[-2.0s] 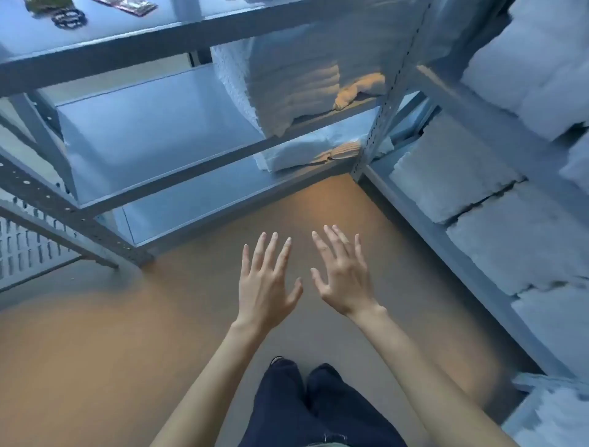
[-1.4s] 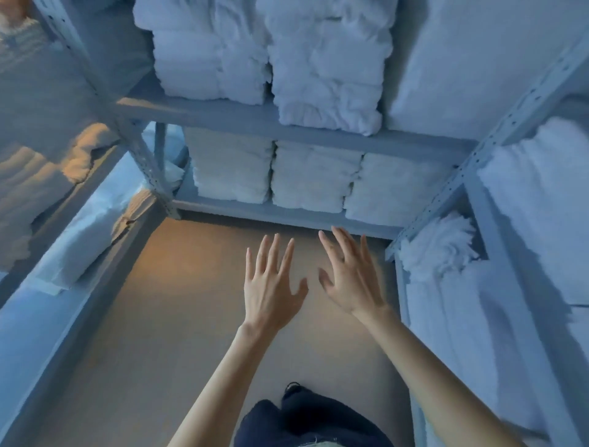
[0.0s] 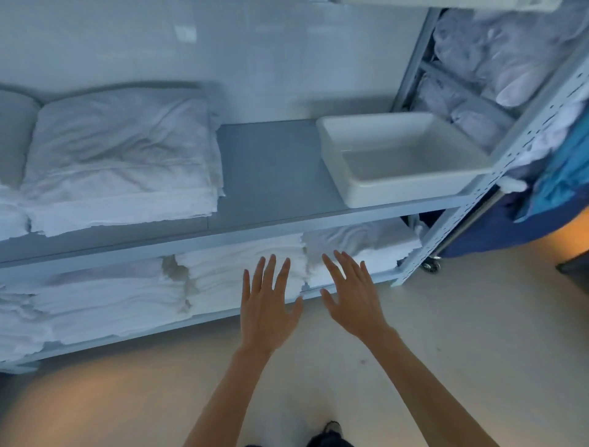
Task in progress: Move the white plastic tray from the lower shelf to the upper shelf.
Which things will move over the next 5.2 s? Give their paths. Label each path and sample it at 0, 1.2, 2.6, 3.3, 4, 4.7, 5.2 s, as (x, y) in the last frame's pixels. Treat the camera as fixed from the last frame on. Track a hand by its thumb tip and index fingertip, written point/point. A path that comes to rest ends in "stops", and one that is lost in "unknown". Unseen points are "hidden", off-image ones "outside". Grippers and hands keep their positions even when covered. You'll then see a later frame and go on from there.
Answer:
white plastic tray: (400, 155) (400, 155) (394, 158) (372, 162) (355, 183) (378, 194) (369, 216)
left hand: (299, 295)/(287, 259) (430, 184)/(421, 162) (415, 201)/(407, 188) (402, 189)/(388, 188) (376, 179)/(363, 159) (347, 185)/(327, 170) (338, 221)/(326, 222)
right hand: (322, 288)/(325, 253) (445, 178)/(445, 160) (426, 190)/(420, 183) (419, 181)/(407, 177) (421, 172)/(421, 162) (431, 170)/(430, 158) (415, 175)/(411, 165)

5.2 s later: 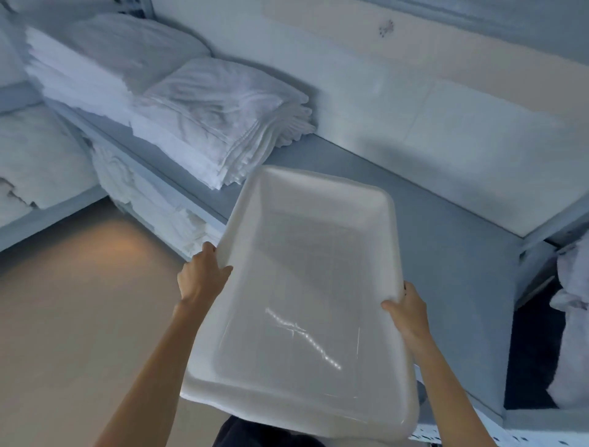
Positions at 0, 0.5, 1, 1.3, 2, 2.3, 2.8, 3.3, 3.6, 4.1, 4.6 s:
white plastic tray: (302, 300) (189, 332) outside outside outside outside outside outside outside outside outside
left hand: (226, 266)/(210, 257) (21, 421)/outside outside unknown
right hand: (386, 303)/(392, 288) (247, 292)/(249, 270) outside outside outside outside unknown

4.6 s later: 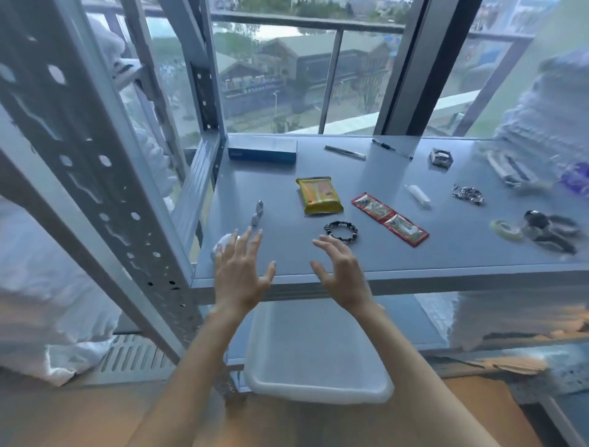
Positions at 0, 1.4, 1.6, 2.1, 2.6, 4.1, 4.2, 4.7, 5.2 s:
white earbud case: (221, 247) (335, 208) (386, 205) (430, 213) (430, 213) (430, 213) (430, 213) (462, 220) (476, 210)
yellow snack packet: (319, 195) (442, 190) (464, 193) (508, 193) stops
dark beaded bracelet: (341, 231) (448, 229) (474, 229) (511, 223) stops
red sachet strip: (390, 219) (477, 238) (491, 241) (502, 227) stops
blue and white box: (262, 149) (262, 149) (262, 149) (262, 149) (264, 149) (425, 168) stops
grey pen: (345, 153) (345, 153) (345, 153) (345, 153) (343, 150) (475, 184) stops
small white tube: (418, 195) (457, 199) (469, 203) (492, 213) (492, 213) (492, 213) (492, 213) (492, 213) hidden
silver chain: (468, 194) (468, 194) (491, 186) (518, 183) hidden hidden hidden hidden hidden
black wristwatch: (545, 232) (545, 232) (545, 232) (545, 232) hidden hidden hidden (548, 213) (561, 219)
left hand: (272, 262)/(258, 231) (372, 197)/(351, 181) (424, 197)/(405, 182) (394, 171)/(382, 159) (301, 157)/(288, 140) (449, 181)/(438, 172) (452, 194)/(437, 181) (490, 201)/(479, 188) (465, 211)/(459, 196)
right hand: (312, 262)/(314, 242) (443, 208)/(439, 192) (468, 209)/(462, 194) (431, 182)/(427, 167) (350, 159)/(351, 145) (494, 196)/(491, 180) (510, 219)/(507, 199) (512, 226)/(506, 208) (514, 241)/(499, 227)

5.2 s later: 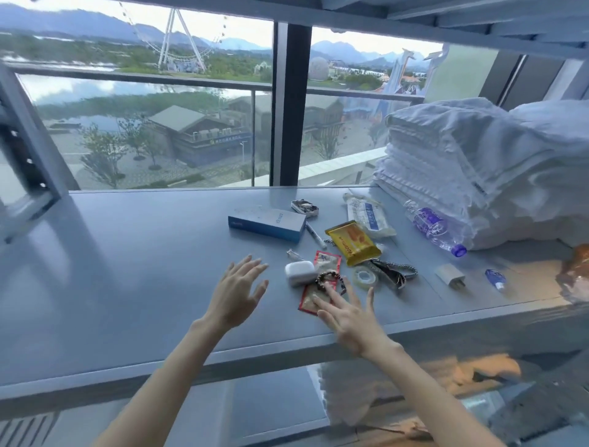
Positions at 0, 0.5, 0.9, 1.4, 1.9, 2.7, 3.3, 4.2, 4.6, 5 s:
white plastic tray: (198, 417) (198, 417) (198, 417) (166, 432) outside outside outside outside outside outside
left hand: (265, 279)/(266, 261) outside/(117, 438) outside outside/(42, 432) outside outside unknown
right hand: (320, 310)/(314, 291) outside/(213, 416) outside (196, 440)/(218, 400) outside/(235, 427) outside outside outside (167, 446)/(187, 387) (166, 319)/(176, 296)

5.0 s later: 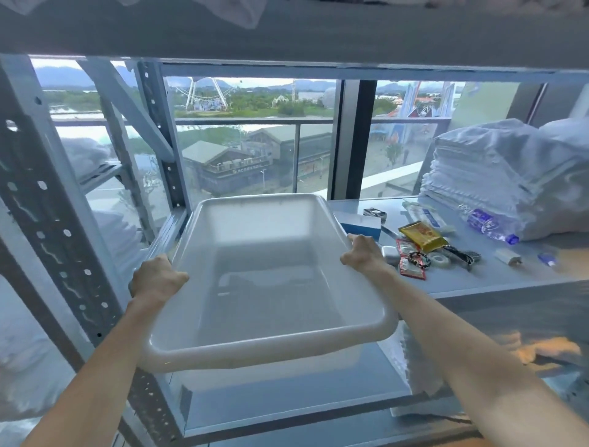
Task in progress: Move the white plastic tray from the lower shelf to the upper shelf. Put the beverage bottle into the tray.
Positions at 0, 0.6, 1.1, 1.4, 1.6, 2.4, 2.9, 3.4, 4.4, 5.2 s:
white plastic tray: (269, 286) (266, 252) (268, 246) (266, 240) stops
orange beverage bottle: hidden hidden hidden outside outside outside outside outside outside (475, 247)
left hand: (182, 276)/(169, 273) (195, 243)/(186, 239) (204, 234)/(190, 226) (256, 211)/(254, 197) (324, 214)/(326, 201) (534, 280)/(536, 264) outside outside outside (495, 224)/(465, 213)
right hand: (345, 260)/(343, 250) (333, 229)/(330, 223) (329, 216)/(331, 211) (345, 219)/(354, 210) (398, 233)/(399, 225) outside outside outside outside (486, 255)/(464, 236)

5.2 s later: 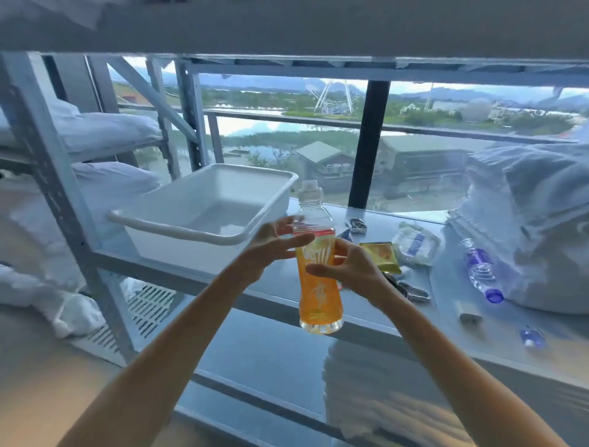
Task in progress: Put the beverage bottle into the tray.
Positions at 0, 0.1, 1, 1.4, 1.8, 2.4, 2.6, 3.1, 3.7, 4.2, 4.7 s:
orange beverage bottle: (317, 261) (282, 248) (219, 175) (215, 191) (212, 185) (208, 173) (205, 169) (193, 163) hidden hidden hidden
left hand: (316, 235)/(312, 219) (276, 226)/(278, 211) (213, 161)/(213, 150) (212, 189)/(212, 173) (210, 181)/(208, 166) (208, 169)/(207, 156) (205, 163)/(200, 152) (252, 176)/(255, 170) (380, 273)/(391, 261) (436, 271)/(448, 260) (444, 266)/(462, 253)
right hand: (306, 268)/(314, 246) (270, 256)/(280, 234) (214, 182)/(225, 168) (215, 200)/(224, 189) (213, 202)/(225, 194) (214, 201)/(220, 194) (224, 196)/(229, 184) (297, 197)/(310, 185) (450, 328)/(475, 315) (479, 291)/(497, 283) (462, 282)/(491, 279)

